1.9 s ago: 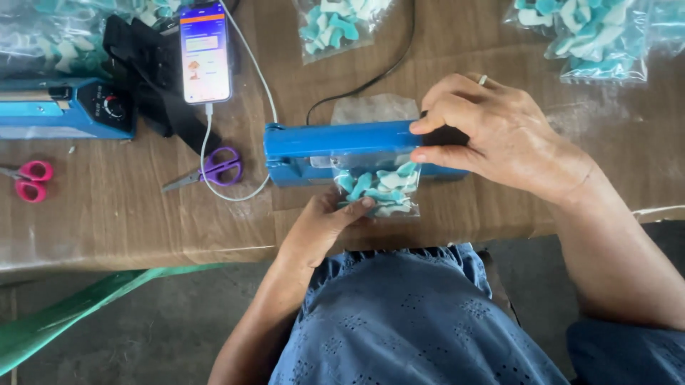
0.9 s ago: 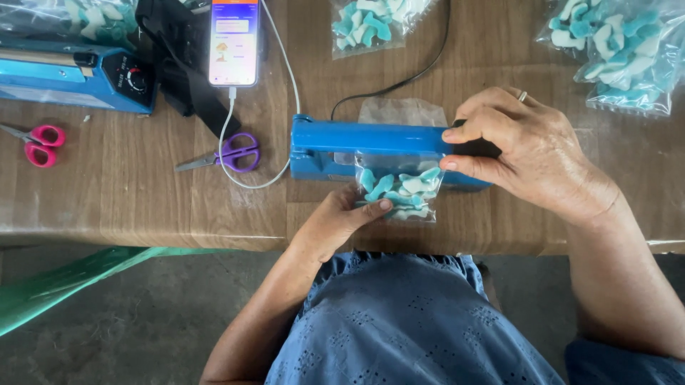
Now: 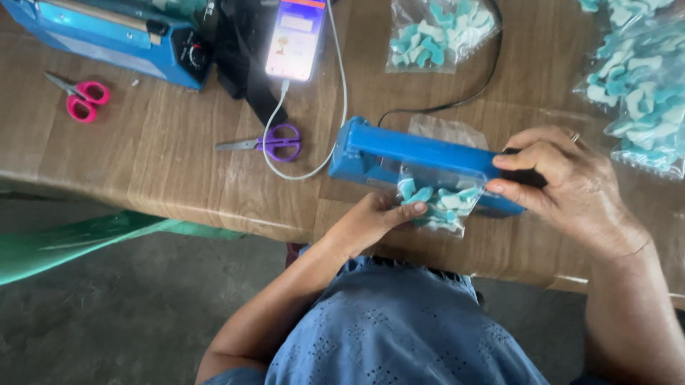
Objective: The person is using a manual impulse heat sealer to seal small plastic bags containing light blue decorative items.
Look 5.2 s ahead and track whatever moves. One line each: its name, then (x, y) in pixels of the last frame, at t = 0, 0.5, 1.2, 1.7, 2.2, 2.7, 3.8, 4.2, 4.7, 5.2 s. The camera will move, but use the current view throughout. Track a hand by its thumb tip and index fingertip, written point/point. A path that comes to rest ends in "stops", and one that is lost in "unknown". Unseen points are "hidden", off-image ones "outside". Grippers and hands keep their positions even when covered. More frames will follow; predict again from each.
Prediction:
blue heat sealer's lever arm with black grip: (441, 155) (447, 152) (297, 63) (240, 44) stops
clear bag of blue and white pieces: (441, 192) (439, 195) (436, 186) (435, 196) (441, 194) (434, 186) (436, 186) (443, 180) (444, 178) (447, 176)
left hand: (423, 205)/(427, 211) (421, 204)/(430, 201) (418, 209)/(421, 212) (420, 209)/(419, 215) (422, 207)/(426, 211) (417, 209)/(426, 208) (421, 214)/(421, 214) (423, 207)/(428, 208) (423, 213)/(421, 213) (428, 218)/(425, 208)
right hand: (494, 189)/(504, 160) (512, 194)/(504, 152) (259, 41)/(376, 63) (388, 112)/(376, 73) (376, 86)/(376, 48) (426, 226)/(449, 156) (454, 196)/(460, 134) (433, 113)/(419, 94) (435, 111)/(428, 106) (459, 109)/(455, 97)

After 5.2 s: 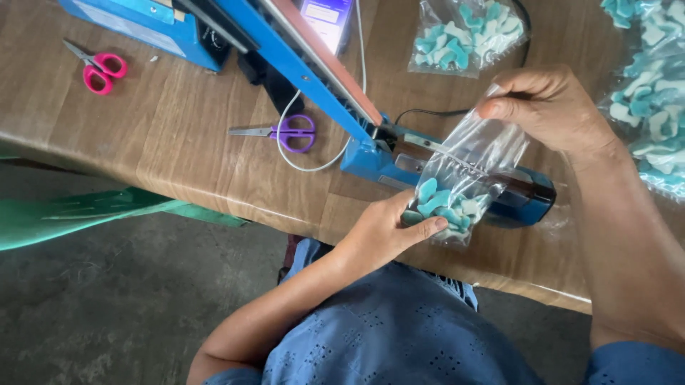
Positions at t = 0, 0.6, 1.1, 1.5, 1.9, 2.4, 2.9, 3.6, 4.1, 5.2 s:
clear bag of blue and white pieces: (490, 27) (490, 27) (490, 27) (486, 11) (493, 27) (496, 25) (546, 112) (481, 210) (482, 189) (461, 180)
left hand: (442, 223)/(439, 213) (445, 219)/(462, 206) (441, 199)/(464, 202) (434, 202)/(464, 199) (438, 203)/(467, 201) (444, 241)/(467, 230) (484, 126)/(486, 77) (423, 245)/(444, 200) (442, 202)/(455, 198) (443, 207)/(447, 202)
right hand: (482, 115)/(480, 103) outside outside outside outside (526, 10)/(521, 2) (597, 122)/(596, 104) (541, 238)/(528, 234) (551, 172)/(554, 162) (453, 145)/(439, 81)

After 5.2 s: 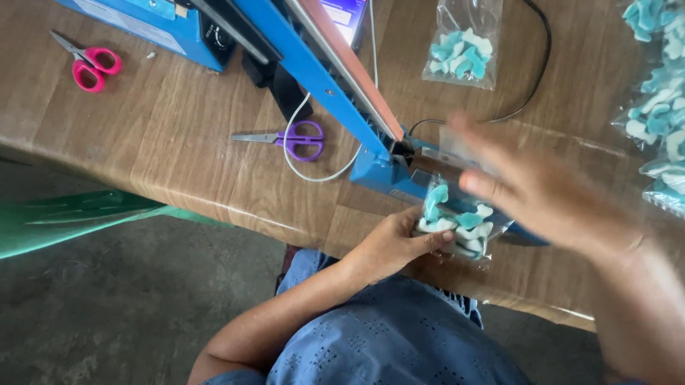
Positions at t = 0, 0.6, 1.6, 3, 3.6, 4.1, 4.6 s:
blue heat sealer's lever arm with black grip: (308, 53) (482, 82) (485, 179) (478, 179) (486, 178) stops
right hand: (465, 178)/(450, 107) (568, 110)/(451, 67) (543, 217)/(551, 192) (535, 221)/(542, 199) (537, 217)/(548, 199) stops

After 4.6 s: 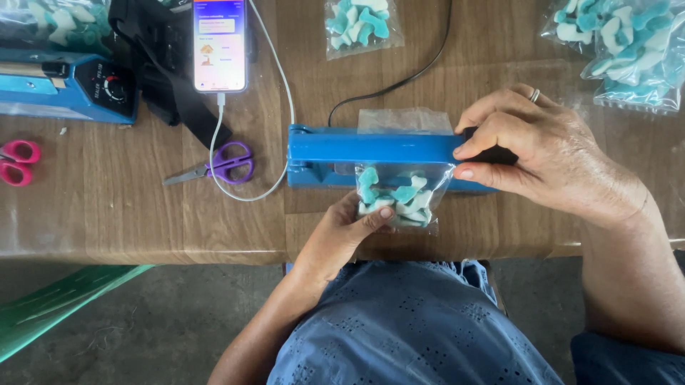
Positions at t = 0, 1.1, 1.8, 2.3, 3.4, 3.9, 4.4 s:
blue heat sealer's lever arm with black grip: (398, 148) (401, 140) (426, 114) (137, 82) (96, 94) stops
left hand: (389, 210)/(395, 194) (384, 209)/(396, 200) (386, 208)/(397, 201) (384, 213)/(397, 205) (382, 213)/(393, 208) stops
right hand: (460, 172)/(464, 150) (482, 166)/(465, 130) (530, 125)/(488, 73) (165, 71)/(158, 20) (394, 226)/(410, 137) (359, 226)/(370, 141) (386, 218)/(415, 138)

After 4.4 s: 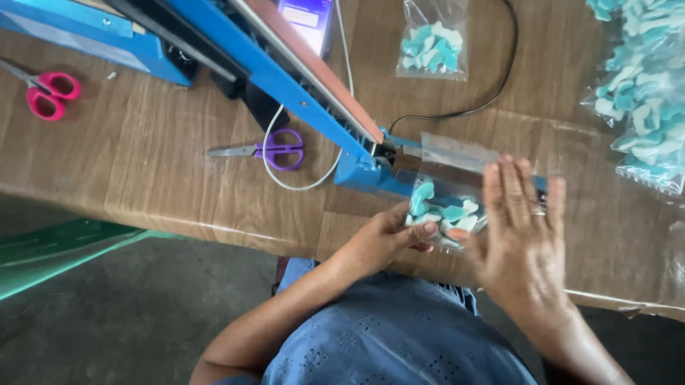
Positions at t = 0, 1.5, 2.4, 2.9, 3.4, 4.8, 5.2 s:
clear bag of blue and white pieces: (449, 199) (463, 194) hidden hidden hidden hidden hidden
clear bag of blue and white pieces: (432, 38) (432, 38) (432, 38) (434, 24) (532, 11) (504, 195) (464, 201)
left hand: (431, 228)/(435, 227) (445, 243)/(440, 235) (438, 226)/(464, 215) (436, 236)/(465, 231) (455, 248)/(479, 238) (459, 247)/(465, 209) (447, 229)/(449, 225)
right hand: (442, 235)/(488, 167) (482, 126)/(481, 117) unknown

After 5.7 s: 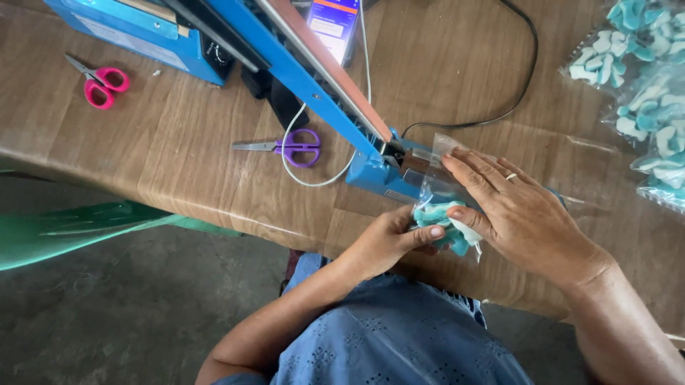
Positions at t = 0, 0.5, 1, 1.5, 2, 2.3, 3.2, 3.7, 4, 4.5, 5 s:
blue heat sealer's lever arm with black grip: (284, 59) (284, 59) (284, 59) (284, 59) (284, 59) (315, 73) (476, 172) (476, 173) (475, 174) (471, 175) (470, 175)
clear bag of blue and white pieces: (449, 209) (440, 212) (438, 224) (442, 214) (446, 206) (443, 215) (453, 213) (461, 216) stops
right hand: (452, 214)/(446, 156) (447, 208)/(444, 157) (418, 187)/(427, 116) (414, 188)/(413, 120) (404, 113)/(384, 43) (328, 108)/(305, 78) (530, 209)/(536, 185) (532, 210)/(539, 183) (527, 211)/(537, 186) (523, 212)/(534, 188) (522, 212)/(534, 190)

